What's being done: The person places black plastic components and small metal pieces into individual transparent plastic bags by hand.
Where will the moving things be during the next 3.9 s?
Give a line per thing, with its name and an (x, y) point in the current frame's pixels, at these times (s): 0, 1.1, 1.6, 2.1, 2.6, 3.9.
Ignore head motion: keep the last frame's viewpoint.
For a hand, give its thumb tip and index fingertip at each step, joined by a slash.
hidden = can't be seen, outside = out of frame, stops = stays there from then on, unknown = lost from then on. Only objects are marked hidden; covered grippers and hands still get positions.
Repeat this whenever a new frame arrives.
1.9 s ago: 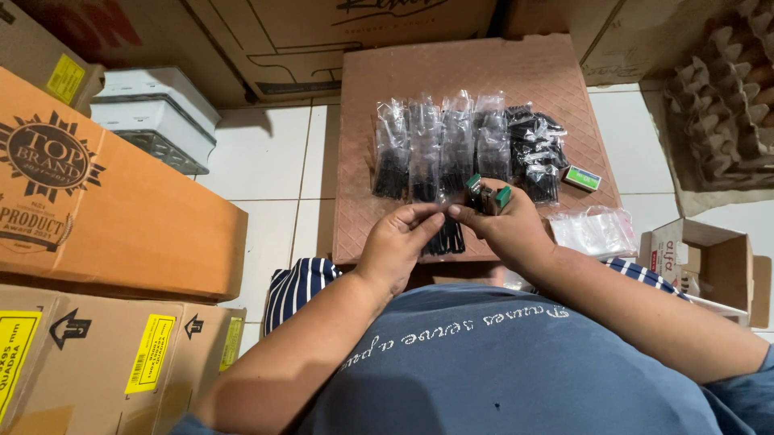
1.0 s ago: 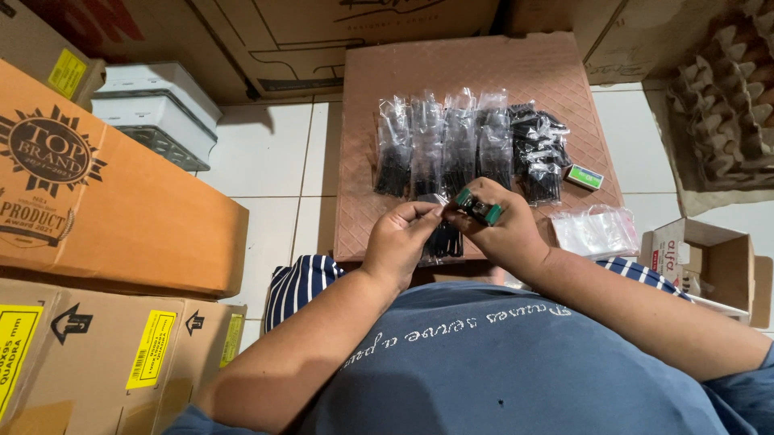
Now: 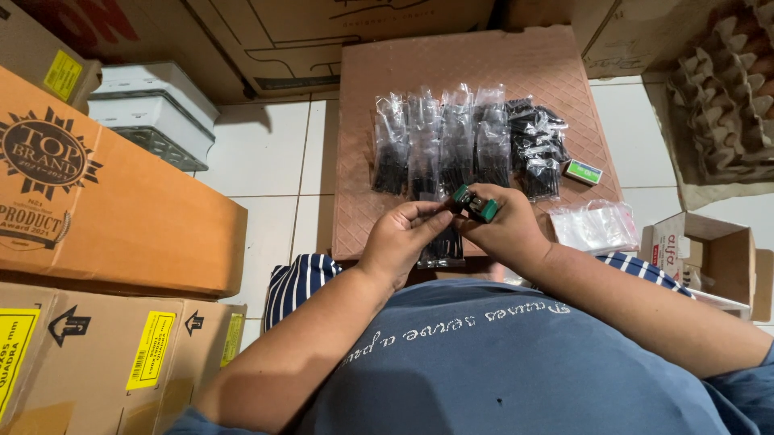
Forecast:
left hand: (447, 210)/(443, 201) (445, 216)/(452, 206) (449, 219)/(444, 207) (438, 221)/(435, 212) stops
right hand: (447, 218)/(449, 203) (454, 208)/(461, 213) (445, 212)/(456, 218) (438, 222)/(440, 210) (443, 225)/(451, 214) (449, 223)/(453, 212)

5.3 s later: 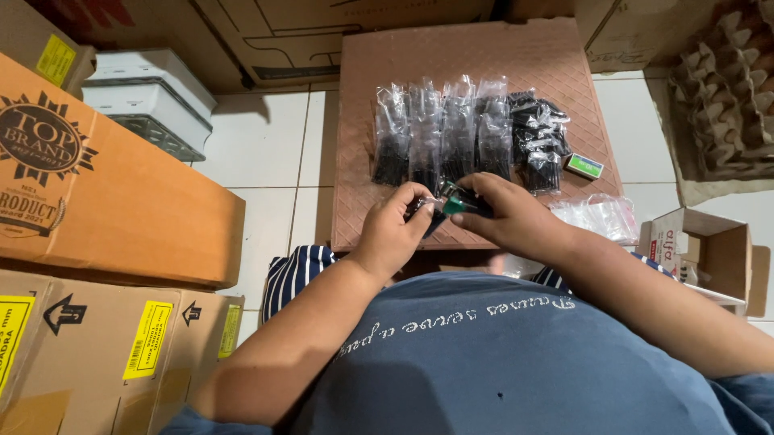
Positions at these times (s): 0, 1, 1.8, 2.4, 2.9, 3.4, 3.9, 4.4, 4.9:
green stapler: (461, 202) (460, 227) (461, 227) (461, 218) (462, 218) (496, 173) (578, 98) (545, 107) (513, 150)
clear bag of black parts: (433, 219) (432, 230) (435, 226) (425, 222) (440, 225) (473, 190) (533, 107) (524, 104) (528, 88)
clear bag of black parts: (495, 145) (495, 145) (495, 145) (495, 145) (495, 145) (495, 145) (495, 145) (495, 145) (506, 161)
left hand: (430, 206)/(432, 199) (440, 222)/(441, 212) (451, 242)/(448, 215) (445, 239)/(445, 209) (450, 242)/(445, 219) (435, 232)/(433, 223) (422, 239)/(426, 233) stops
right hand: (456, 219)/(459, 189) (460, 240)/(460, 217) (461, 241)/(463, 217) (460, 233)/(467, 209) (449, 250)/(460, 226) (482, 209)/(487, 199) (544, 108)/(551, 117) (535, 129)/(546, 128) (502, 166)/(513, 163)

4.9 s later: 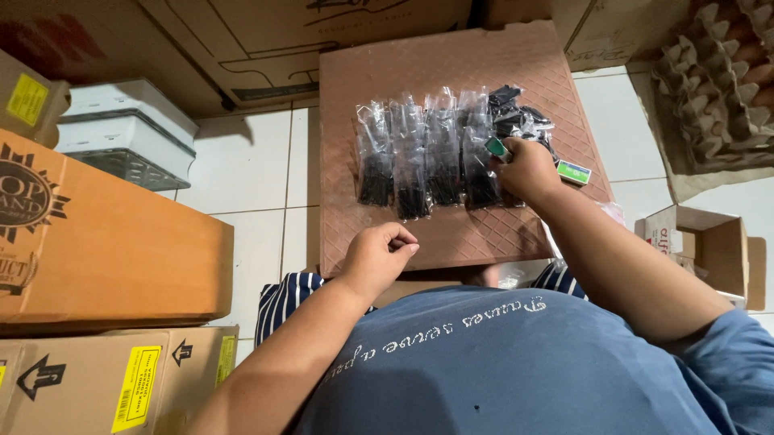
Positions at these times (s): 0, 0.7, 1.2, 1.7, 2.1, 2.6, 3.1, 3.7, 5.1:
green stapler: (498, 150) (472, 170) (462, 192) (456, 200) (462, 195) (462, 194) (446, 214) (444, 215) (456, 193)
clear bag of black parts: (481, 173) (434, 226) (412, 241) (412, 247) (416, 254) (426, 254) (427, 257) (419, 264) (428, 256)
left hand: (414, 249)/(417, 242) (443, 255)/(419, 198) (429, 232)/(428, 222) (425, 224)/(426, 212) (401, 205)/(419, 196) (416, 208)/(422, 202) (416, 209)/(415, 207) (404, 197)/(420, 208) (431, 216)/(430, 216)
right hand: (488, 166)/(499, 162) (461, 203)/(457, 189) (434, 220)/(439, 203) (425, 226)/(431, 213) (429, 211)/(439, 208) (427, 207)/(436, 201) (428, 222)/(427, 216) (434, 224)/(433, 220) (440, 213)/(449, 221)

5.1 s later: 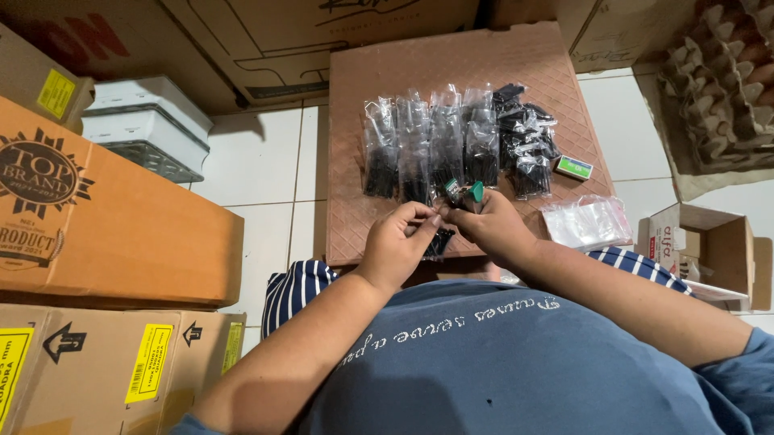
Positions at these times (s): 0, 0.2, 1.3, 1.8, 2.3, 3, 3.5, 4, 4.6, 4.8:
green stapler: (464, 195) (462, 197) (462, 204) (459, 212) (465, 205) (457, 210) (446, 228) stops
clear bag of black parts: (437, 237) (435, 241) (433, 248) (427, 249) (432, 242) (426, 230) (410, 229) stops
left hand: (439, 216)/(438, 216) (436, 221)/(432, 213) (434, 222)/(433, 217) (426, 220)/(427, 214) (428, 224)/(426, 211) (423, 220)/(425, 216) (426, 220)/(423, 214) (430, 225)/(424, 220) (439, 244)/(433, 216) (438, 244)/(434, 219)
right hand: (449, 214)/(457, 222) (441, 217)/(448, 224) (435, 228)/(436, 215) (430, 229)/(437, 224) (433, 227)/(440, 223) (447, 232)/(444, 218) (441, 249)/(447, 215) (447, 245)/(450, 221) stops

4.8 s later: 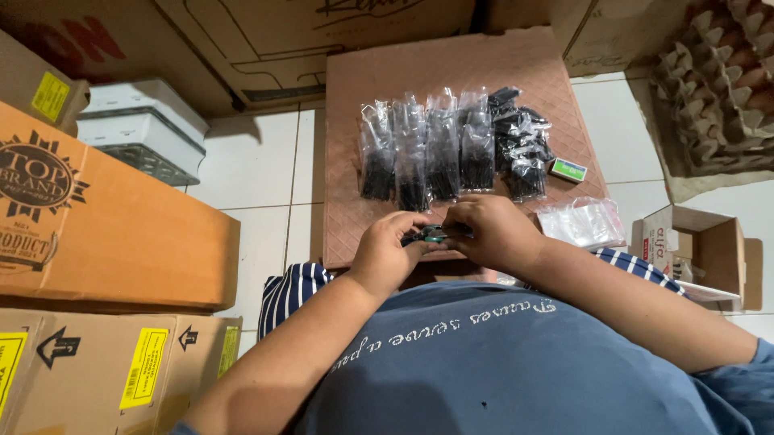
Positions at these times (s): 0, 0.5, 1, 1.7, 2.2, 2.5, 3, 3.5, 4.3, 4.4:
green stapler: (440, 233) (454, 230) (447, 239) (570, 119) (602, 109) (577, 109) (517, 112) (431, 177) (460, 180) (462, 182)
clear bag of black parts: (414, 236) (420, 241) (422, 245) (522, 132) (543, 121) (539, 123) (536, 118) (530, 110) stops
clear bag of black parts: (411, 176) (411, 176) (411, 176) (411, 176) (411, 176) (411, 176) (411, 176) (412, 185) (399, 208) (404, 212)
left hand: (437, 246)/(433, 221) (427, 255)/(429, 234) (436, 259)/(433, 239) (418, 245)/(424, 240) (412, 242)/(419, 239) (411, 244)/(418, 241) (415, 243)/(421, 239) (415, 242)/(419, 236) (425, 227)/(422, 215) (428, 223)/(426, 221)
right hand: (451, 245)/(448, 226) (437, 263)/(442, 218) (446, 265)/(451, 247) (537, 142)/(549, 138) (564, 117)/(571, 122) (556, 125)/(566, 128) (501, 130)/(515, 127) (429, 188)/(432, 180) (423, 214)/(425, 185) (425, 207)/(433, 198)

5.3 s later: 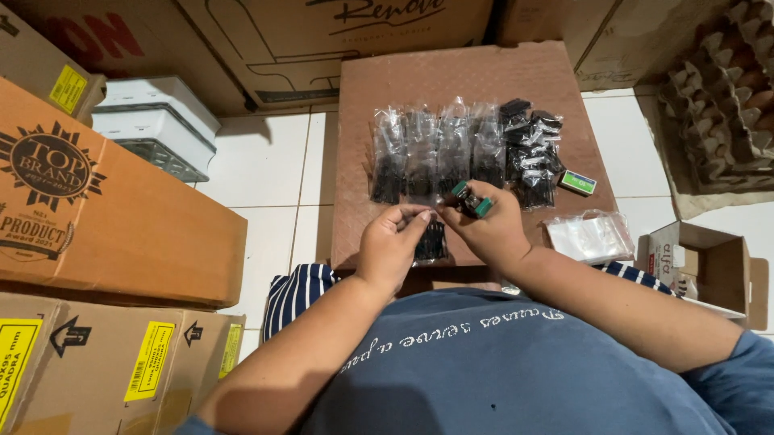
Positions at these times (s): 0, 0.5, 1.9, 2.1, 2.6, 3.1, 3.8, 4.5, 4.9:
green stapler: (470, 201) (459, 213) (464, 209) (461, 212) (459, 217) (461, 216) (460, 211) (461, 204) (464, 204)
right hand: (445, 208)/(449, 204) (434, 218)/(438, 214) (433, 214)/(439, 210) (438, 212)/(442, 210) (443, 221)/(447, 214) (441, 214)/(446, 208) (441, 220)/(437, 207) (434, 219)/(438, 213) (422, 230)/(435, 205)

